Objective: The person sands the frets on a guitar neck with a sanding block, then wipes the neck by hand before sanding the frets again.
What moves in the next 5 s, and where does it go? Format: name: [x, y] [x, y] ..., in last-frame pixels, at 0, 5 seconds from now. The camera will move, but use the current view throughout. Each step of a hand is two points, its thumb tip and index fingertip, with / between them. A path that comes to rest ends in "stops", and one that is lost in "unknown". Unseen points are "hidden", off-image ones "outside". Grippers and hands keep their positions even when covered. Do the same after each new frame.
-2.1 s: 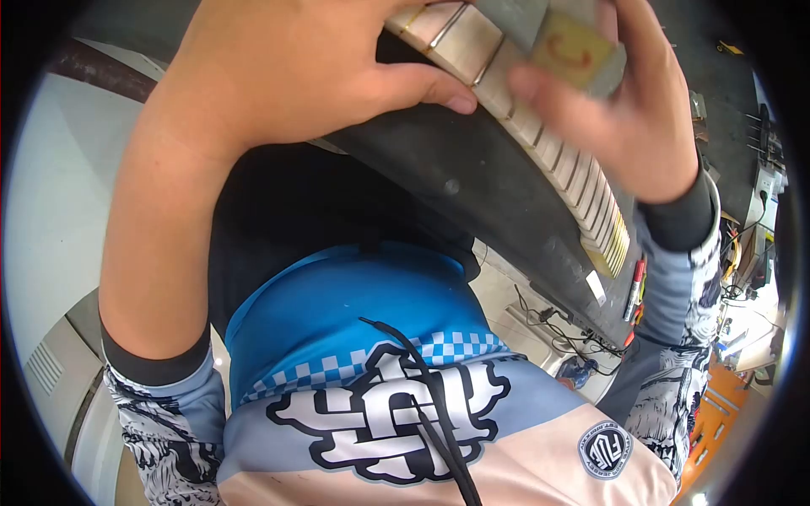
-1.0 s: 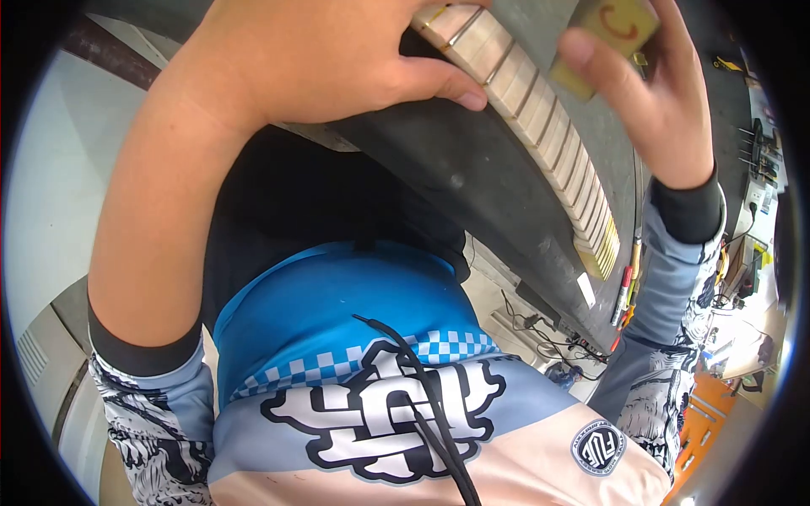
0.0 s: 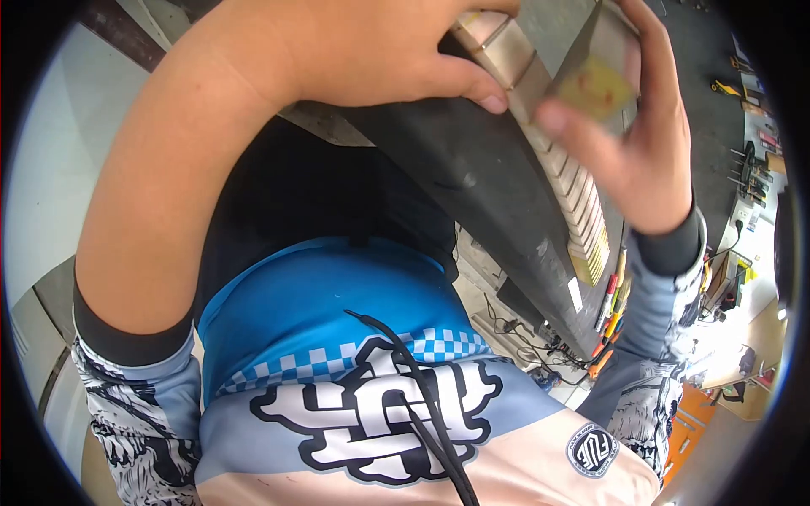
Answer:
sanding block marked with a red C: [595, 76] [621, 87]
right hand: [516, 93]/outside [606, 130]/[648, 25]

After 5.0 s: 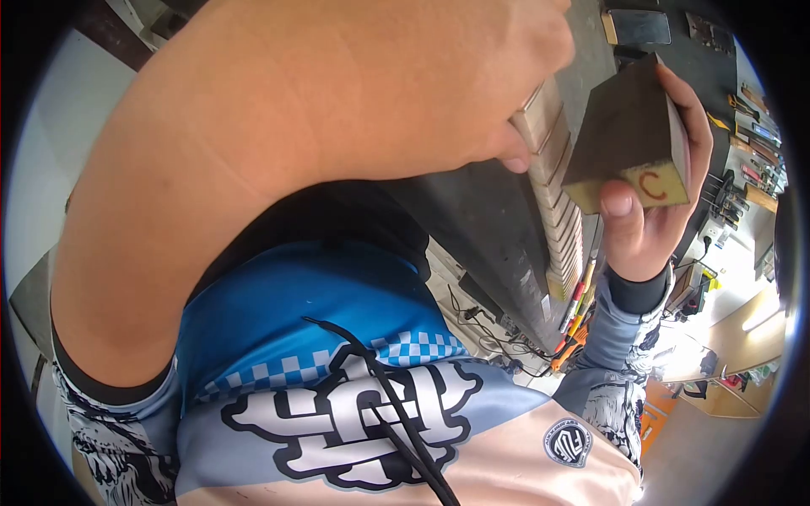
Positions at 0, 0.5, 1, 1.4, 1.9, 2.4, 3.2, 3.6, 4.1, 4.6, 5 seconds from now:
sanding block marked with a red C: [629, 137] [608, 167] [644, 115] [586, 201] [603, 150] [580, 191] [616, 176] [601, 148] [627, 130] [622, 149] [573, 207]
right hand: [610, 185]/[667, 75] [526, 229]/[658, 92] [657, 118]/[664, 82] [516, 196]/[659, 128] [531, 160]/[646, 95] [500, 210]/[640, 123] [543, 169]/[670, 101] [524, 141]/[645, 83] [686, 115]/[646, 67] [574, 159]/[634, 70] [514, 191]/[653, 136]

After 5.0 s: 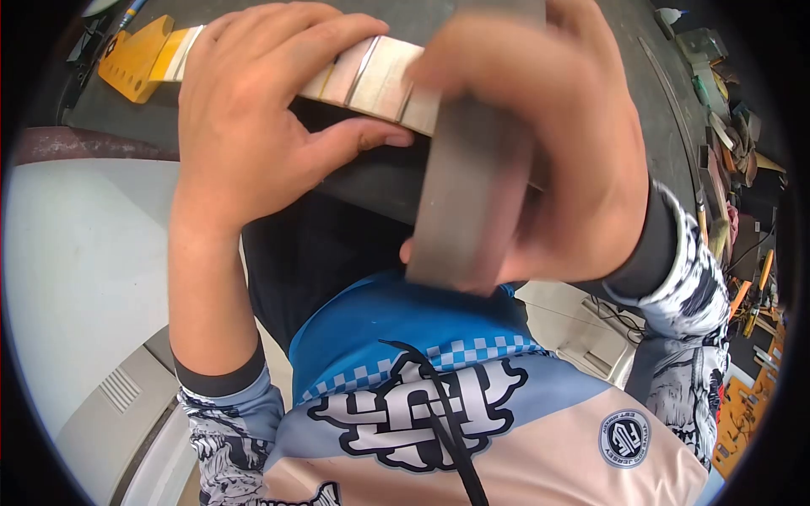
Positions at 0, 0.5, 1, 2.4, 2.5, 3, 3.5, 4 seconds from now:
sanding block marked with a red C: [478, 158] [498, 96] [505, 32] hidden hidden hidden hidden hidden
left hand: [354, 103]/[360, 24] [370, 119]/[357, 27] [379, 133]/[377, 32] [385, 121]/[368, 31] [378, 121]/[360, 34] [374, 122]/[359, 30] [381, 119]/[357, 30] [382, 121]/[360, 30]
right hand: [439, 171]/outside [414, 167]/outside outside unknown

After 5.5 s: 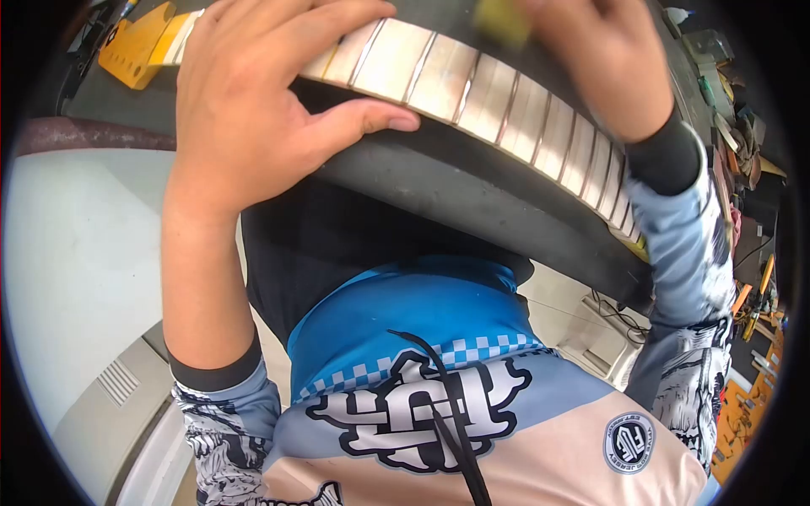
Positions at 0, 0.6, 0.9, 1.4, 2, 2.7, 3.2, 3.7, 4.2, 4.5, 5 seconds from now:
sanding block marked with a red C: [504, 19] [479, 133] outside [549, 17] [464, 58] [450, 13] [445, 28] outside [452, 50] [455, 57] [425, 61]
left hand: [381, 120]/[385, 12] [362, 103]/[353, 18] [388, 122]/[382, 18] [378, 115]/outside [357, 110]/[337, 25] [355, 114]/[326, 28] [373, 111]/[345, 18] [379, 104]/[348, 8] [368, 108]/[335, 31] [377, 117]/[342, 53] [371, 122]/[332, 70]
right hand: outside [387, 70]/outside unknown

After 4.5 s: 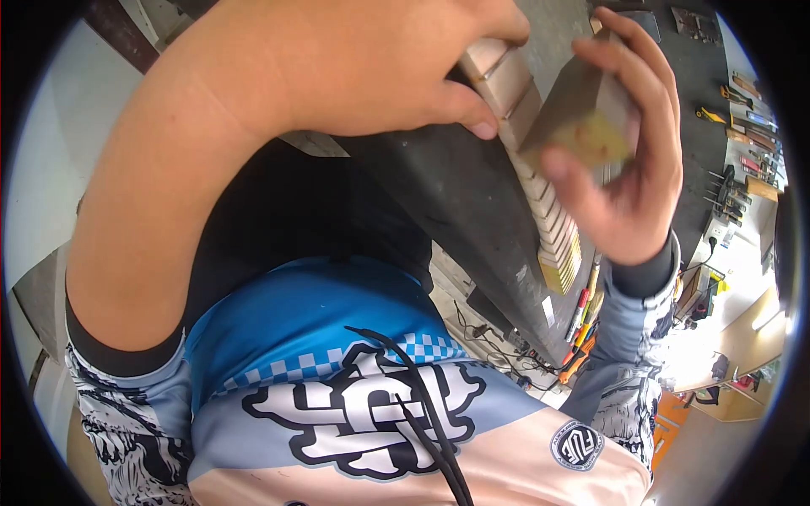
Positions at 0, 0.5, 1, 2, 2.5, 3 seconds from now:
sanding block marked with a red C: [582, 116] [575, 107] [587, 100] [624, 93] [597, 100] [601, 83]
left hand: [474, 106]/[494, 36] [468, 107]/[469, 39] [481, 103]/[497, 28] [500, 109]/[529, 27] [478, 103]/[515, 27] [489, 105]/[521, 25]
right hand: [527, 155]/[588, 56] [520, 160]/[557, 53] [528, 123]/[590, 28] [651, 98]/[639, 49] [555, 118]/[599, 45] [560, 97]/[608, 28]

